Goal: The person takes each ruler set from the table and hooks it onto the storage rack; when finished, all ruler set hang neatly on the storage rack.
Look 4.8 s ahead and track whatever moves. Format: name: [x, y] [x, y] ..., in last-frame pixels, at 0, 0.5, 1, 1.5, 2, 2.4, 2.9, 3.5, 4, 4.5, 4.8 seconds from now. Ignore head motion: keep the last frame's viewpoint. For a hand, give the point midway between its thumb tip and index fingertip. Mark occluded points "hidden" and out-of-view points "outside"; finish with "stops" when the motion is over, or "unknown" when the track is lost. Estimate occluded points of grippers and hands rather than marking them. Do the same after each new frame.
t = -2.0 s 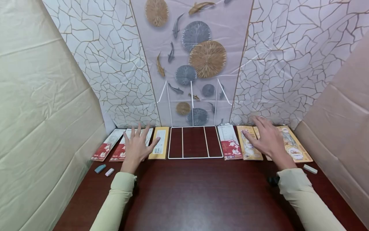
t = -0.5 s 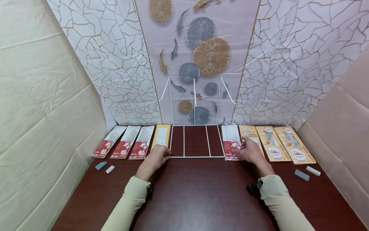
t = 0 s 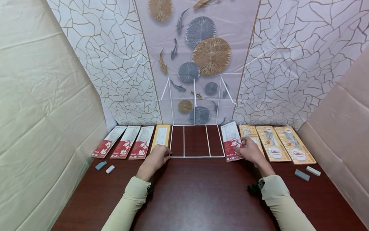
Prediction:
red and white ruler set: [232, 141] [232, 134] [237, 129] [238, 130] [233, 135] [232, 133] [231, 133] [230, 130] [229, 128] [226, 120] [225, 115]
right hand: [240, 142] [240, 139] [244, 131] [245, 133] [241, 138] [240, 136] [240, 136] [239, 133] [237, 131] [233, 123] [232, 118]

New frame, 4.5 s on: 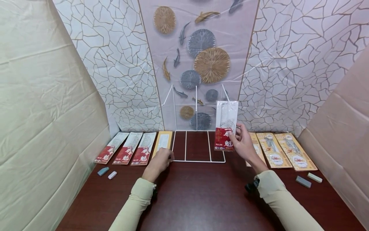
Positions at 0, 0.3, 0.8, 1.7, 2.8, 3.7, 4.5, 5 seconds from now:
red and white ruler set: [226, 126] [225, 121] [223, 117] stops
yellow duck ruler set: [256, 147] [256, 147] [256, 147] [256, 147] [253, 145] [241, 139] [236, 139] [237, 141]
right hand: [234, 128] [232, 123] [231, 122] [257, 146] [260, 142] [250, 142] stops

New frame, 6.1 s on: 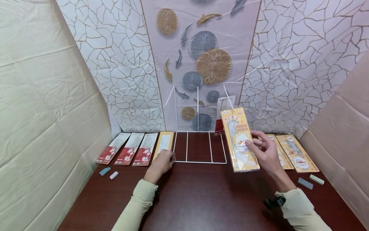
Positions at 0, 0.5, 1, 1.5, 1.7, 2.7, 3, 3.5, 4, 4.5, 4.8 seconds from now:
yellow duck ruler set: [239, 139] [234, 130] [230, 125] [229, 124] [226, 120] stops
yellow duck ruler set: [280, 152] [280, 152] [280, 152] [280, 152] [280, 152] [280, 152] [272, 148] [271, 142] [266, 130] [259, 125] [233, 135]
right hand: [250, 137] [242, 130] [237, 126] [236, 129] [241, 131] [277, 148] [278, 149] [278, 140] [273, 130] [262, 127] [239, 136]

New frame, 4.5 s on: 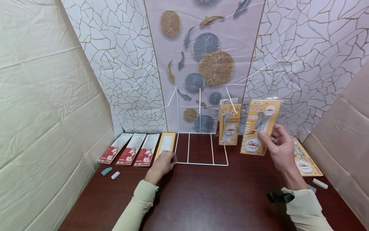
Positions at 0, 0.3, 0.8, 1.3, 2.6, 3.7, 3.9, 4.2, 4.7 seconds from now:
yellow duck ruler set: [260, 126] [234, 136] [211, 140] [204, 140] [199, 120] [197, 116] stops
right hand: [265, 130] [241, 138] [219, 141] [212, 140] [208, 121] [214, 143] [226, 145] [254, 140] [297, 143]

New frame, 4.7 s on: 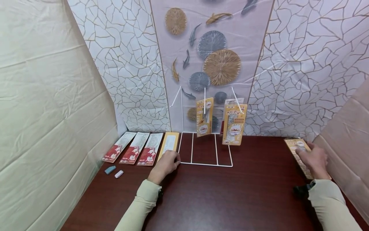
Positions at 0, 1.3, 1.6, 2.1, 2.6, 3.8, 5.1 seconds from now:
yellow duck ruler set: [302, 154] [303, 152] [295, 143] [269, 133] [241, 135] [207, 138] [203, 122]
right hand: [304, 145] [309, 142] [303, 134] [282, 130] [255, 134] [219, 134] [214, 126]

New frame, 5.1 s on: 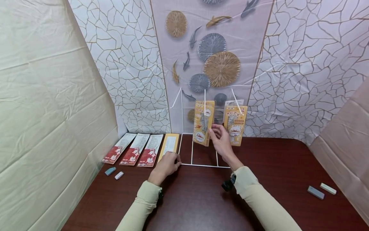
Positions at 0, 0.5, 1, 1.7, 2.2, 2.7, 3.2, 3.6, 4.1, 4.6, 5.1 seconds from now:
yellow ruler set with white label: [170, 146] [170, 146] [170, 146] [170, 146] [172, 149] [171, 150] [172, 149] [170, 142] [177, 134] [188, 135] [196, 135]
left hand: [184, 162] [184, 162] [172, 147] [175, 157] [175, 155] [172, 155] [171, 150] [169, 143] [174, 142] [184, 143] [191, 144]
right hand: [214, 127] [223, 144] [233, 156] [234, 159] stops

